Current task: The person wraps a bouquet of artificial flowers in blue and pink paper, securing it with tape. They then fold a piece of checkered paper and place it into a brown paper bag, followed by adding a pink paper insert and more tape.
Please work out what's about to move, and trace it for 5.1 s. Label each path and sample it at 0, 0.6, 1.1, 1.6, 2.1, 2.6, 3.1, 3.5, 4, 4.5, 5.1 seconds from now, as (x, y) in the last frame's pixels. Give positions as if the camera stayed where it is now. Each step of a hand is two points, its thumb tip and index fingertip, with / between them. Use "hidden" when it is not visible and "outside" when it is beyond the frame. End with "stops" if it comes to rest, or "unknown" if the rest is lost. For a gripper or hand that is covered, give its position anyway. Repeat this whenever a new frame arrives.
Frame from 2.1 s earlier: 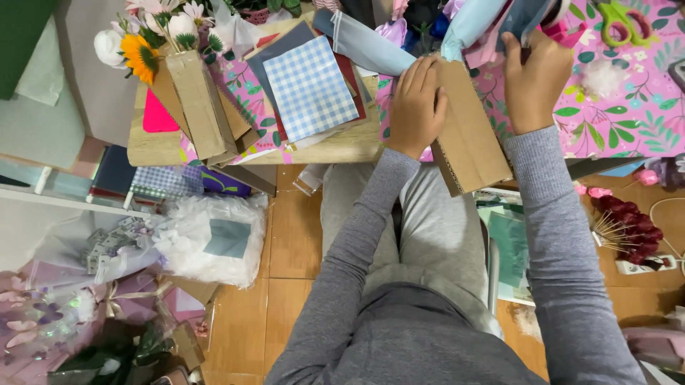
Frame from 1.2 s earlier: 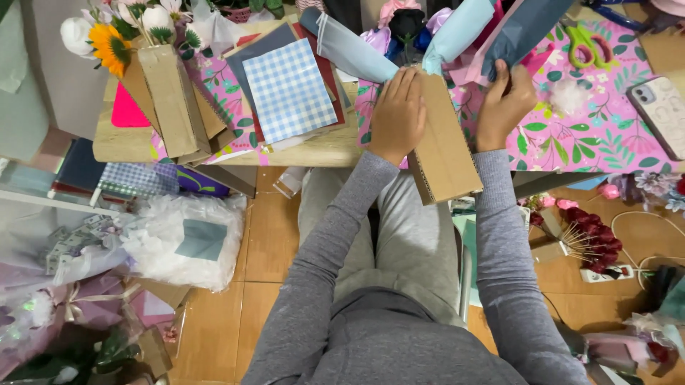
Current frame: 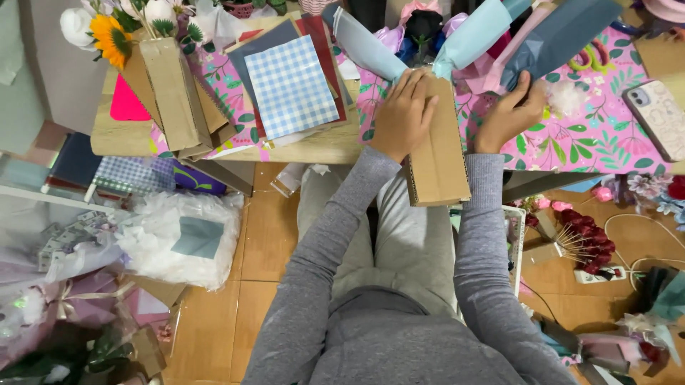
bouquet with cardboard base and light blue wrap: (432, 102) (432, 100) (434, 102) (438, 109) (439, 117) (427, 83) (442, 56) stops
dark blue paper sheet with gold edge: (559, 36) (583, 47) (589, 53) (592, 57) (594, 56) (642, 77) outside outside outside outside outside
long pink paper with gold edge: (519, 38) (534, 46) (540, 48) (551, 46) (552, 50) (610, 53) outside outside outside outside outside
small pink paper piece: (477, 71) (488, 64) (493, 67) (500, 71) (500, 70) (549, 54) outside outside (404, 16) outside (407, 2)
left hand: (436, 98)/(428, 72) (448, 115)/(426, 65) (445, 112)/(426, 63) (449, 123)/(438, 68) (453, 133)/(434, 71) (445, 93)/(424, 34) (506, 6)/outside (437, 5)/outside outside (453, 6)/outside outside
right hand: (528, 74)/(516, 87) (543, 88)/(519, 103) (553, 87)/(536, 86) (559, 93)/(536, 106) (552, 96)/(538, 97) (587, 109)/(561, 113) outside outside/(463, 9) outside outside outside

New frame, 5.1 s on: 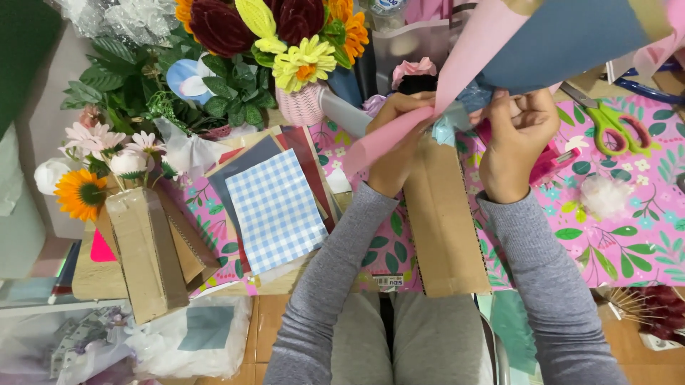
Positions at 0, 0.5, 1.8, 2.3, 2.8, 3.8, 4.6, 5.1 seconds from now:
dark blue paper sheet with gold edge: (567, 41) (551, 34) (520, 36) (538, 40) (539, 34) (629, 37) (577, 41) (416, 100)
long pink paper with gold edge: (479, 45) (458, 36) (393, 36) (396, 41) (391, 40) (394, 43) (440, 73) (444, 67)
small pink paper piece: (385, 141) (364, 115) (299, 94) (305, 100) (300, 105) (366, 143) (468, 152) (464, 155)
strip of clear tape: hidden (461, 84) (418, 89) (418, 87) (417, 87) hidden hidden hidden
left hand: (432, 111)/(433, 109) (379, 120)/(413, 99) (359, 93)/(332, 75) (361, 91)/(334, 73) (355, 94)/(320, 78) (347, 122)/(363, 113) (440, 126)/(447, 106) (435, 125)/(428, 108)
right hand: (499, 91)/(502, 93) (503, 80)/(506, 93) (488, 91)/(491, 91) (497, 93)/(498, 98) (500, 91)/(498, 92) (632, 74)/(632, 83) (533, 87)/(534, 85) (455, 133)/(460, 115)

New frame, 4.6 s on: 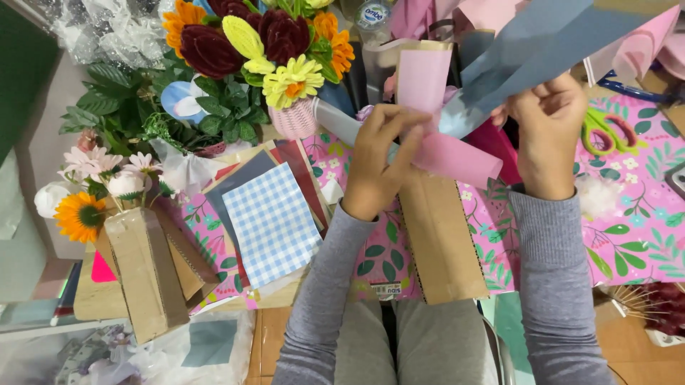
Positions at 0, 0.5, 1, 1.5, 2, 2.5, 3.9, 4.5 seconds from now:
dark blue paper sheet with gold edge: (551, 48) (400, 110) (357, 108) (340, 122) (354, 117) (358, 119) (377, 120) (381, 119)
strip of clear tape: hidden hidden (434, 149) (541, 167) (646, 184) (644, 187) (619, 179) (642, 189)
left hand: (424, 135)/(430, 115) (419, 134)/(413, 117) (337, 110)/(333, 96) (320, 113)/(305, 106) (346, 115)/(321, 105) (348, 118)/(322, 102) (363, 116)/(348, 96) (368, 118)/(345, 98)
right hand: (514, 92)/(514, 91) (441, 141)/(444, 123) (435, 151)/(441, 156) (429, 227)/(428, 186) (644, 189)/(658, 173) (649, 174)/(675, 170) (604, 191)/(652, 176) (660, 179)/(647, 191)

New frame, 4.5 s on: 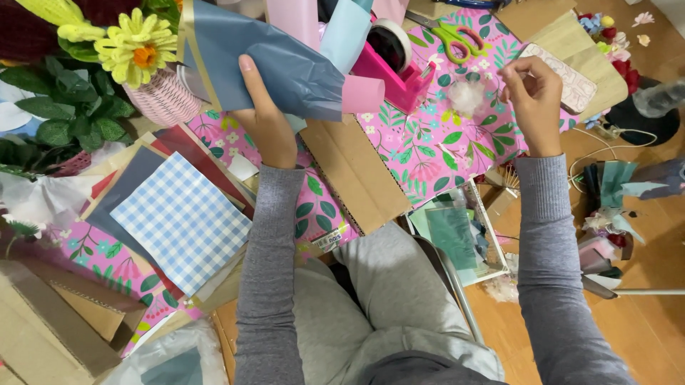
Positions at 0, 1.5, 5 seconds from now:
dark blue paper sheet with gold edge: (262, 66) (269, 68) (269, 317)
strip of clear tape: (500, 77) (487, 85) hidden
left hand: (245, 64)/(215, 54) (251, 63)/(222, 50) (262, 315)/(235, 299)
right hand: (509, 64)/(503, 78) (487, 77)/(492, 87) unknown

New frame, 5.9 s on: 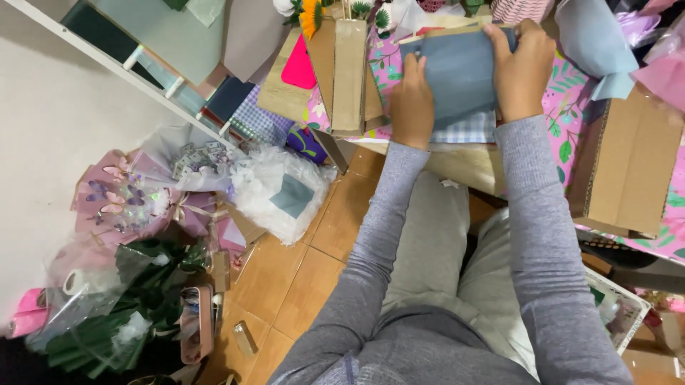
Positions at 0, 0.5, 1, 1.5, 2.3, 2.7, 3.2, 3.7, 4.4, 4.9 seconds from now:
dark blue paper sheet with gold edge: (458, 77) (453, 82) (446, 85) (444, 86) (444, 95) (444, 94) (440, 85) (443, 93) (450, 92) (450, 92)
long pink paper with gold edge: (672, 59) (672, 59) (672, 59) (672, 59) (672, 59) (672, 59) hidden hidden outside (624, 24)
small pink paper piece: (664, 83) (664, 83) (664, 83) (664, 83) (664, 83) (664, 83) (664, 83) (664, 83) (636, 27) (597, 72)
left hand: (424, 66)/(418, 70) (434, 129)/(431, 140) (445, 102)/(438, 101) (461, 134)/(451, 144) (472, 124)/(450, 93) (468, 123)/(446, 87) (472, 119)/(446, 83) (528, 125)/(520, 102) (676, 28)/(660, 43) (664, 64)/(672, 50)
right hand: (486, 25)/(518, 54) (445, 9)/(471, 32) (467, 14)/(491, 46) (448, 27)/(484, 42) (443, 83)/(431, 66) (435, 74)/(423, 53) (442, 62)/(456, 22) (650, 157)/outside outside outside

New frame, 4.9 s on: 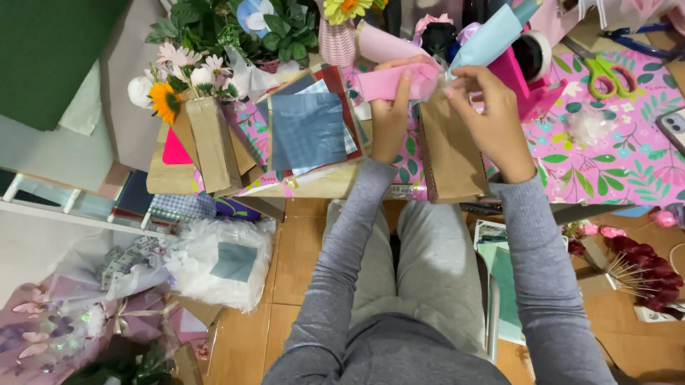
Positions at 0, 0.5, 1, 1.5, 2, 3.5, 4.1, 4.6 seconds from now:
long pink paper with gold edge: (391, 47) (383, 46) (387, 56) (384, 58) (454, 50) (422, 108) (422, 108) hidden
small pink paper piece: (394, 83) (383, 86) (384, 98) (378, 100) (348, 106) (405, 147) (408, 179) (417, 186)
small piece of clear tape: hidden hidden hidden hidden hidden hidden (447, 216) (468, 228)
left hand: (409, 71)/(411, 60) (410, 87)/(399, 72) (407, 94)/(404, 104) (400, 93)/(397, 88) (362, 86)/(366, 85) (419, 186)/(422, 180) (417, 200)/(423, 195) (420, 211)/(407, 228)
right hand: (446, 90)/(452, 74) (417, 77)/(415, 68) (416, 84)/(417, 82) (425, 74)/(424, 77) (473, 61)/(477, 63) (424, 198)/(423, 198) (455, 216)/(449, 214) (490, 226)/(479, 222)

